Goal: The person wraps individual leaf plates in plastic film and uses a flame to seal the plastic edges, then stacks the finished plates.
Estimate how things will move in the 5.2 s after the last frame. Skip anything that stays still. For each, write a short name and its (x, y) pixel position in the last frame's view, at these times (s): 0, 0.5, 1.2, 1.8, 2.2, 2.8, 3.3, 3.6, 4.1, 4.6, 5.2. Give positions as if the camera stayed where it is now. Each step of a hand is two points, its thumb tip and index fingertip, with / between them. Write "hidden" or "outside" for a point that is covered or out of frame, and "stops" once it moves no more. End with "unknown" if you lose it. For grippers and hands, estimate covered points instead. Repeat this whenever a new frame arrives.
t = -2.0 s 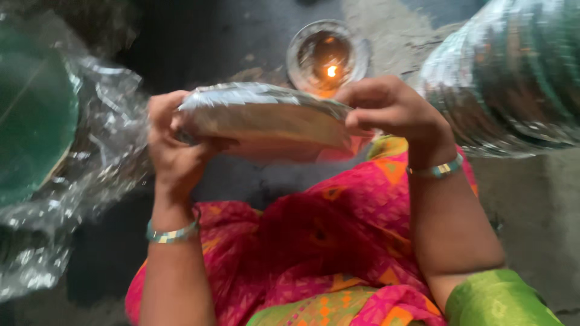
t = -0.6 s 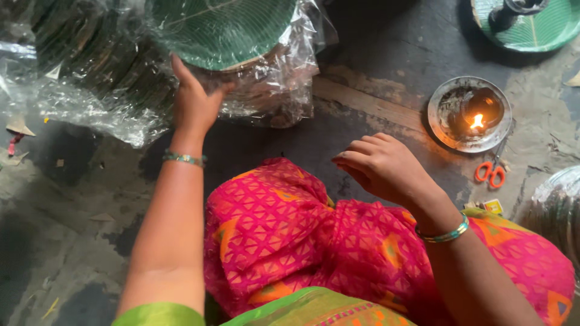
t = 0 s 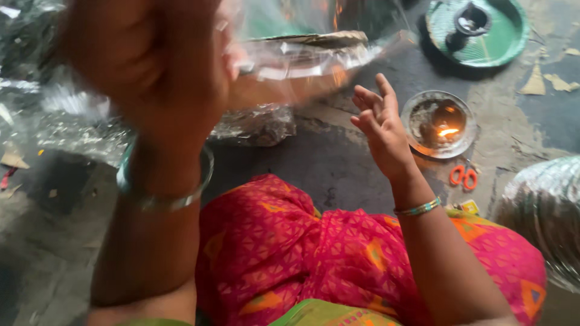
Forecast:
green leaf plate in plastic film: (304, 45) (343, 91) (332, 112) (387, 207) (333, 133) (357, 163) (354, 163) (340, 174) (356, 162) (336, 149) (345, 143)
left hand: outside/(217, 36) (248, 33)/(248, 39) (299, 159)/(298, 155) (280, 91)/(278, 87) (287, 84)/(289, 82) (358, 98)/(350, 99) (349, 101)/(346, 99) (308, 96)/(310, 108) (320, 137)/(310, 141) (308, 130)/(293, 117) (331, 154)/(313, 123)
right hand: (366, 110)/(378, 78) (448, 99)/(448, 97) (354, 168)/(353, 171) (369, 183)/(371, 179) (408, 132)/(396, 140) (420, 136)/(424, 133) (394, 142)/(386, 132) (326, 123)/(325, 118) (432, 132)/(427, 135) (415, 138)/(415, 139) (442, 127)/(420, 112)

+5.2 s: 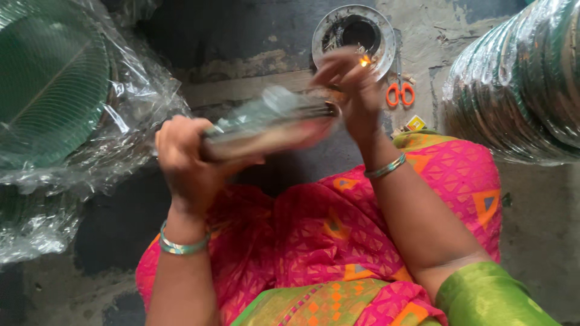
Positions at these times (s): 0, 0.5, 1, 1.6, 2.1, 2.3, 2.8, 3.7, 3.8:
green leaf plate in plastic film: (270, 129) (262, 99) (280, 165) (279, 143) (316, 127) (299, 124) (282, 151) (287, 128) (283, 117)
left hand: (255, 150)/(216, 129) (228, 160)/(215, 145) (137, 170)/(139, 170) (204, 105)/(204, 106) (258, 94)/(253, 96) (234, 89)/(231, 93) (273, 99)/(272, 97) (246, 127)/(219, 87) (251, 127)/(213, 85)
right hand: (352, 76)/(329, 66) (326, 126)/(330, 128) (424, 124)/(413, 125) (322, 89)/(327, 91) (360, 77)/(368, 73) (349, 77)/(356, 69) (294, 110)/(289, 102) (346, 109)/(342, 97) (351, 103)/(342, 95)

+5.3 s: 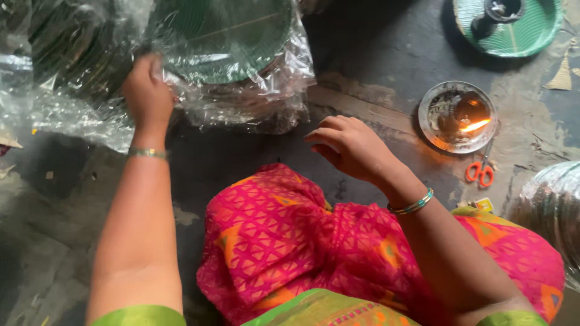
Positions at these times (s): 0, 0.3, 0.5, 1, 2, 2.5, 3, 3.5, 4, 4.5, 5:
green leaf plate in plastic film: (222, 34) (289, 46) (381, 61) (371, 99) (358, 99) (416, 178) (363, 149) (381, 157) (380, 152) (363, 159) (373, 152)
right hand: (315, 150)/(310, 142) (349, 135)/(359, 92) (403, 109)/(416, 77) (448, 113)/(460, 117) (396, 145)/(392, 144) (453, 117)/(446, 118) (422, 124)/(437, 129) (441, 135)/(446, 136) (400, 121)/(389, 116) (360, 110)/(362, 107) (441, 132)/(437, 134)

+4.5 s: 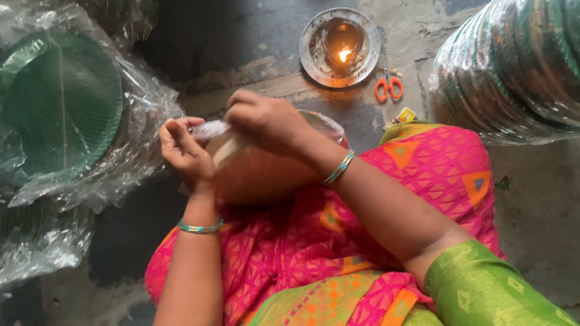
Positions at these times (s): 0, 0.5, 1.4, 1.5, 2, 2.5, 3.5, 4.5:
green leaf plate in plastic film: (270, 163) (298, 136) (230, 116) (245, 116) (257, 122) (219, 47) (287, 132) (306, 125)
left hand: (174, 129)/(191, 131) (258, 154)/(241, 143) (250, 171)/(232, 156) (249, 175)/(239, 149) (230, 166)/(225, 162) (146, 109)/(151, 105) (219, 108)/(219, 110) (254, 142)/(246, 141)
right hand: (236, 125)/(236, 121) (350, 77)/(349, 80) (301, 103)/(303, 83) (301, 123)/(302, 111) (323, 138)/(327, 138) (307, 64)/(303, 64) (334, 80)/(341, 70) (345, 64)/(344, 71)

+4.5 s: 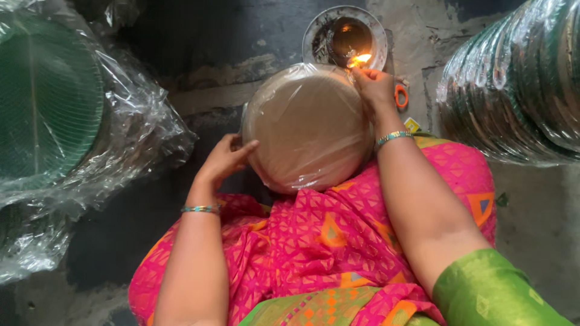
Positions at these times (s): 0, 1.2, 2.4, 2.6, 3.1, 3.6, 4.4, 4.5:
green leaf plate in plastic film: (308, 129) outside hidden hidden outside outside outside outside
tall stack of wrapped leaf plates: (517, 91) (517, 91) outside outside outside (568, 78) outside outside
left hand: (253, 144)/(244, 141) (510, 111)/(524, 24) outside outside outside outside outside outside
right hand: (354, 67)/(352, 74) outside outside outside outside outside outside outside

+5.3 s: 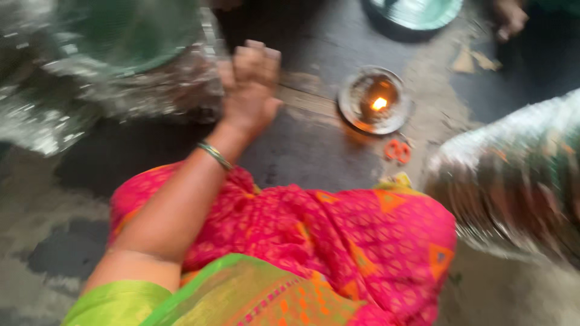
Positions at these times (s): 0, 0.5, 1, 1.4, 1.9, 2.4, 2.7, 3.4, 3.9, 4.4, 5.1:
green leaf plate in plastic film: (127, 27) (142, 50) (197, 95) (261, 148) (287, 95) (281, 102) (279, 112) (283, 79) (324, 145) (323, 147) (300, 180)
left hand: (278, 105)/(267, 56) (90, 80)/(95, 82) unknown
right hand: (473, 133)/(475, 84) (321, 209)/(306, 183) (308, 160)/(309, 122) (377, 98)/(375, 101) (348, 171)/(349, 165) (317, 160)/(324, 163) (345, 144)/(343, 143) (360, 112)/(347, 118) (367, 124)/(367, 121) (368, 131)/(374, 127) (270, 133)/(267, 125)

